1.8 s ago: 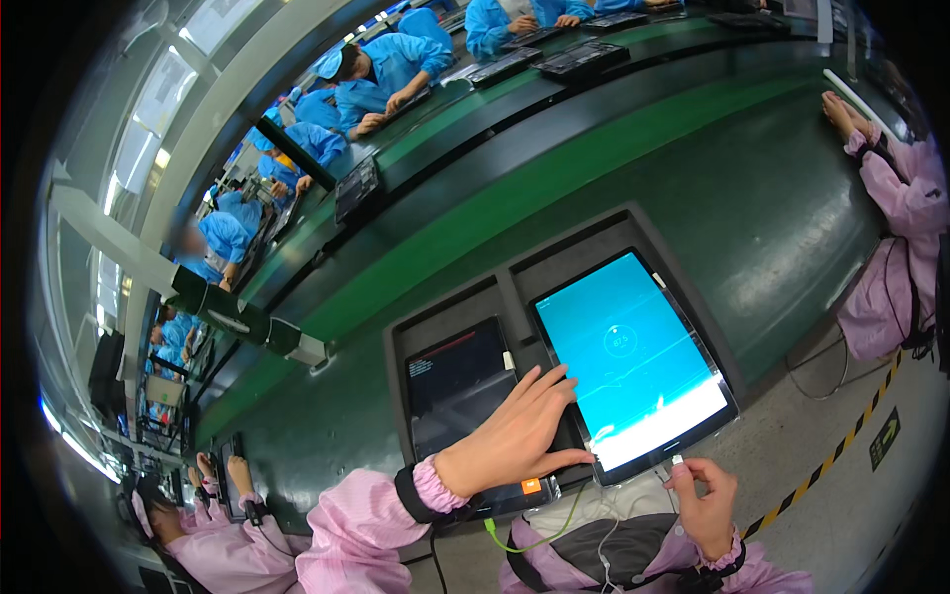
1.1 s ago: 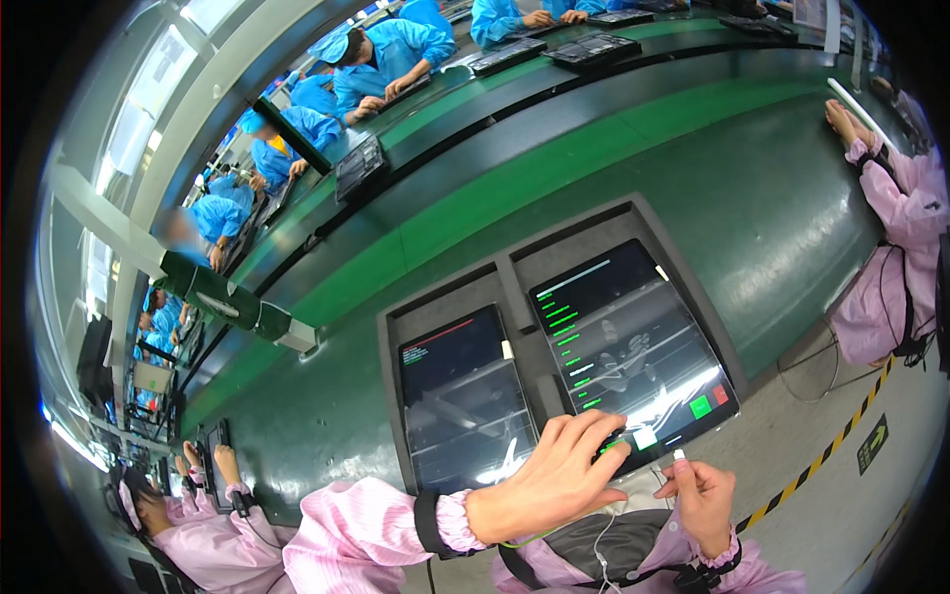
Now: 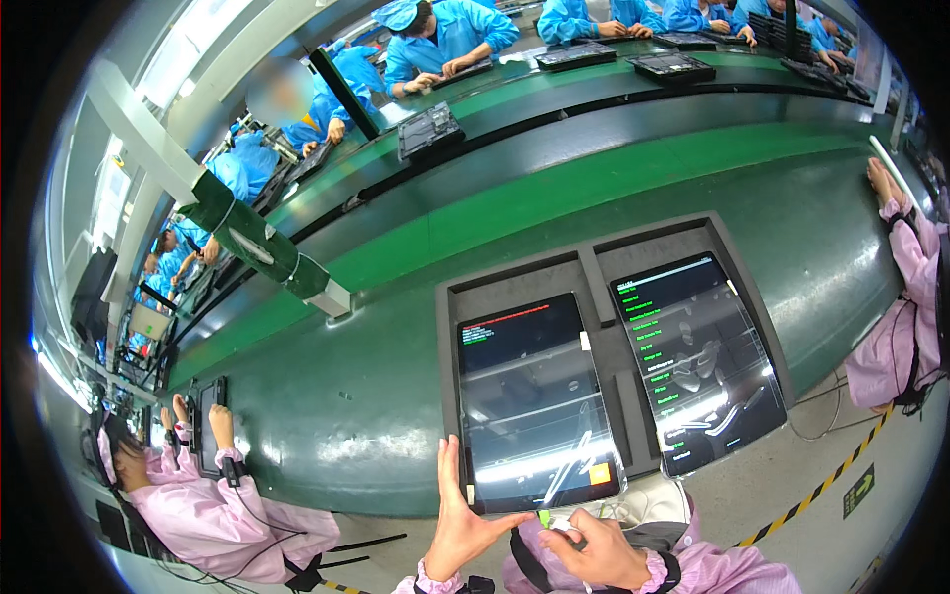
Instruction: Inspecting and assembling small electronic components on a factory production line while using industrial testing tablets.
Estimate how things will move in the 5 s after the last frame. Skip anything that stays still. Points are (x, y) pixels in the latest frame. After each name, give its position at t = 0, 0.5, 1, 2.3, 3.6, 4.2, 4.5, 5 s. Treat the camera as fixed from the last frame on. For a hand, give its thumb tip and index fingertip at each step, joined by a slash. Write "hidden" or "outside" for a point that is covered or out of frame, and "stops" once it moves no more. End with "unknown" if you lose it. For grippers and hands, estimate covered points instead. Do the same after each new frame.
white cable with connector: (564, 529) (555, 545) (742, 493) (747, 516) (567, 519) (583, 561) (602, 579) (617, 546)
green cable with connector: (546, 520) (557, 526) (741, 472) (744, 464) stops
left hand: (531, 517)/(450, 443) (538, 519)/(457, 446) (540, 378)/(510, 306) (672, 319)/(622, 259) (513, 367)/(487, 308) (498, 403)/(478, 319) (486, 436)/(462, 372) (498, 481)/(460, 423)
right hand: (550, 534)/(567, 535) (553, 555)/(568, 556) (723, 493)/(745, 508) (746, 517)/(729, 524) (561, 524)/(556, 541) (595, 555)/(584, 543) (612, 588)/(599, 585) (609, 545)/(599, 545)

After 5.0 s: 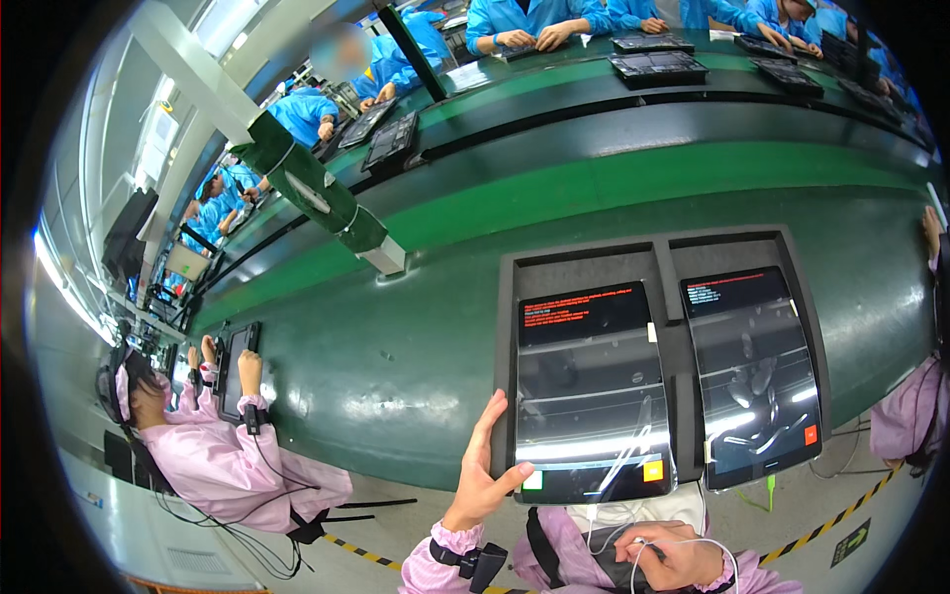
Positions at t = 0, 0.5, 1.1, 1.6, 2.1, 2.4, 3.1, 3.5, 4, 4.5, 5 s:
white cable with connector: (638, 549) (606, 539) (612, 539) (607, 532) (608, 526) (612, 523) (612, 553) (621, 574) (633, 573) (621, 560) (612, 547)
left hand: (533, 465)/(505, 400) (554, 514)/(514, 419) (552, 523)/(510, 424) (545, 329)/(534, 292) (555, 325)/(549, 294) (560, 331)/(551, 294) (527, 391)/(511, 337) (543, 474)/(509, 387) (548, 479)/(510, 389) (538, 414)/(511, 363) (537, 411)/(511, 361)
right hand: (631, 548)/(621, 545) (632, 533)/(628, 521) (602, 554)/(605, 562) (601, 545)/(605, 556) (601, 536)/(597, 544) (606, 530)/(597, 542) (621, 543)/(619, 533) (621, 583)/(606, 571) (626, 582)/(610, 572) (641, 555)/(625, 542) (624, 543)/(624, 533)

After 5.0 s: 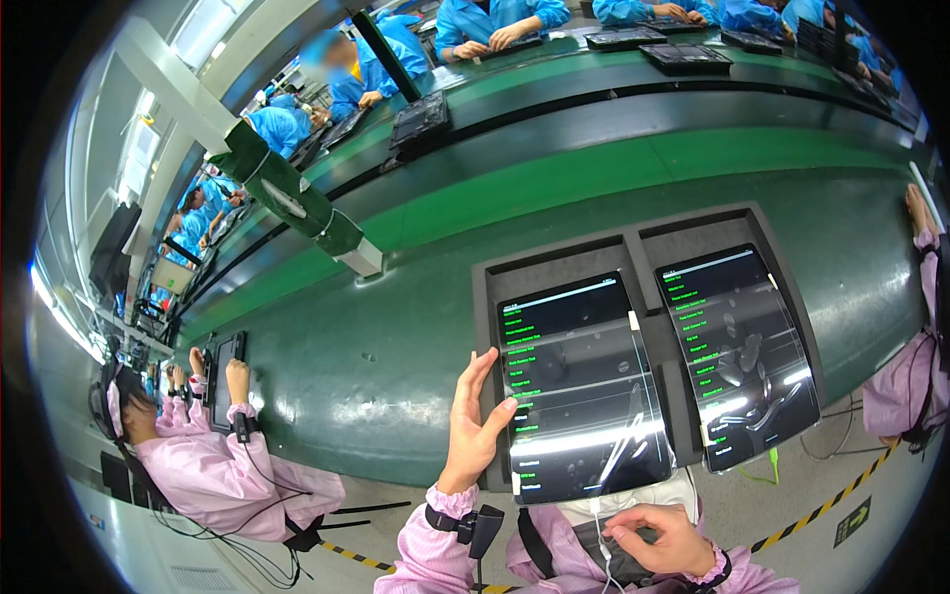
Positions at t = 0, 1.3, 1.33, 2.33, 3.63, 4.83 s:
white cable with connector: (601, 538) (599, 518) (599, 519) (586, 557) (849, 356) (681, 316)
green cable with connector: (775, 465) (775, 465) (775, 465) (775, 465) (846, 363) (667, 428)
gray foam tray with two tablets: (653, 340) (653, 340) (653, 340) (653, 340) (663, 344) (267, 376)
left hand: (516, 403)/(488, 355) (526, 417)/(489, 366) (527, 423)/(489, 368) (552, 508)/(485, 421) (589, 460)/(528, 411) (608, 255)/(597, 252)
right hand: (614, 532)/(612, 522) (595, 523)/(602, 523) (595, 523)/(602, 523) (591, 567)/(591, 572) (849, 369)/(844, 385) (672, 326)/(678, 344)

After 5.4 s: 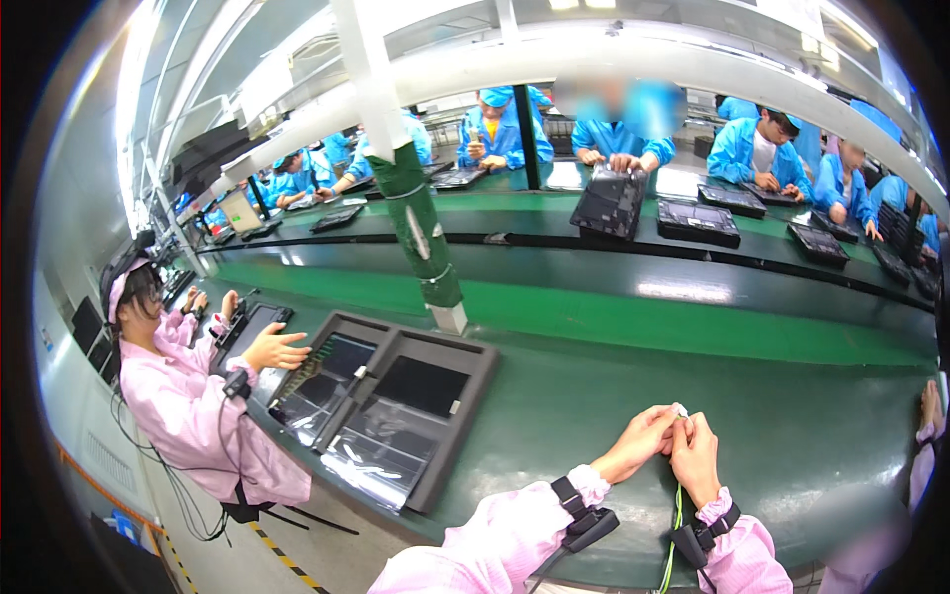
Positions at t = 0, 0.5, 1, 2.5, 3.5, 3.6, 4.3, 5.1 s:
white cable with connector: (680, 411) (673, 424) (673, 423) (660, 428) stops
left hand: (675, 409)/(684, 414) (660, 429)/(669, 426) (653, 436)/(663, 436) (646, 442)/(654, 442) (643, 446)/(651, 446) (642, 447)/(651, 447) (646, 443)/(655, 438) (650, 440)/(661, 439)
right hand: (681, 420)/(687, 435) (674, 434)/(684, 444) (675, 432)/(686, 443) (664, 437)/(670, 442) (660, 443)/(665, 445) stops

